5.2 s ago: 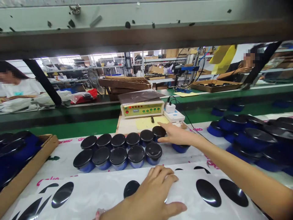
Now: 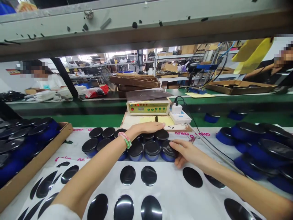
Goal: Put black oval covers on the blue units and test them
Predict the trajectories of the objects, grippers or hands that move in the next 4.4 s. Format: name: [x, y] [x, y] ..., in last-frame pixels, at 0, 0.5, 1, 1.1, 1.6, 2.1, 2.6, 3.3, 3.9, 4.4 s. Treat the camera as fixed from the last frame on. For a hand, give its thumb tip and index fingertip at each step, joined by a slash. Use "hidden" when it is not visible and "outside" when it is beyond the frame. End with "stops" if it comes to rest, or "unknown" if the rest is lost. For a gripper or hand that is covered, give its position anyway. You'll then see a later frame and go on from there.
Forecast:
black oval cover: [151, 208] [154, 168] [157, 138] [157, 133] [151, 132] [150, 135] [149, 134] stops
black oval cover: [149, 175] [149, 175] [149, 175] [149, 175] [149, 175] [149, 175] [149, 175] [149, 175] [148, 188] hidden
left hand: [167, 126]/[165, 127] [137, 177]/[144, 175] [139, 150]/[143, 147] [141, 139]/[143, 132] [147, 139]/[147, 135] [147, 138]/[149, 134] [147, 138]/[149, 133] [148, 140]/[148, 130] [125, 211]/[116, 205] [130, 182]/[124, 169]

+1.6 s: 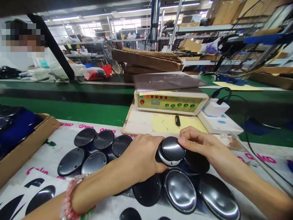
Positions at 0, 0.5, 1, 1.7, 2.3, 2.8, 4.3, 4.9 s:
black oval cover: [173, 149] [170, 153] [169, 153] [167, 150] stops
black oval cover: outside outside outside outside outside hidden [147, 186] [147, 183]
left hand: [166, 164]/[167, 155] [166, 161]/[169, 152] [167, 161]/[170, 152] [168, 166]/[167, 144] outside outside [146, 198]/[139, 171] [125, 188]/[125, 165]
right hand: [177, 137]/[183, 146] [175, 140]/[180, 149] [176, 141]/[180, 149] [182, 136]/[187, 142] outside unknown

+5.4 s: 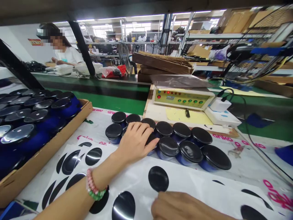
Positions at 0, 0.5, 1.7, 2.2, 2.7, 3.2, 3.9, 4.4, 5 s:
black oval cover: [166, 163] [175, 125] [166, 133] [165, 132] [163, 130] stops
black oval cover: [158, 178] [158, 178] [158, 178] [158, 178] [158, 178] [162, 174] [168, 167] [153, 139] [152, 144]
left hand: [157, 139]/[153, 133] [155, 137]/[158, 124] [162, 135]/[165, 127] [163, 135]/[165, 127] [162, 135]/[165, 123] [136, 188]/[122, 179] [135, 196]/[124, 183] [153, 154]/[144, 132] [152, 152]/[144, 135]

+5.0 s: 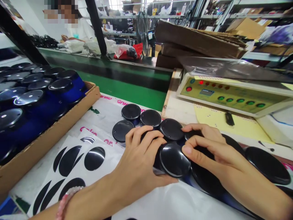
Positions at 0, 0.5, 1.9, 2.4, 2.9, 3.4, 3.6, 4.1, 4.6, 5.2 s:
black oval cover: hidden hidden outside outside hidden [185, 117] [178, 124] [175, 126] [173, 127] [172, 127]
left hand: [176, 175]/[166, 146] [176, 172]/[166, 144] [175, 171]/[190, 165] [173, 171]/[188, 165] [172, 175]/[188, 165] [176, 170]/[170, 139] [177, 171]/[171, 140] [175, 169]/[172, 142] [176, 168]/[172, 142] [178, 168]/[173, 142]
right hand: [183, 145]/[187, 158] [183, 146]/[187, 156] outside outside outside [185, 107]/[187, 116] [180, 112]/[185, 123] [176, 116]/[180, 125] [179, 117]/[184, 124] [177, 122]/[182, 128]

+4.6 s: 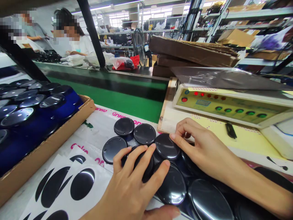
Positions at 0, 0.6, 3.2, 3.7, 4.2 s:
right hand: [173, 133]/[180, 141] [171, 140]/[177, 146] unknown

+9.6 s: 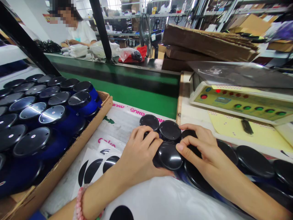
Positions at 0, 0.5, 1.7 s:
black oval cover: [170, 155] [170, 155] [153, 152]
left hand: [176, 172]/[164, 144] [176, 170]/[164, 144] outside

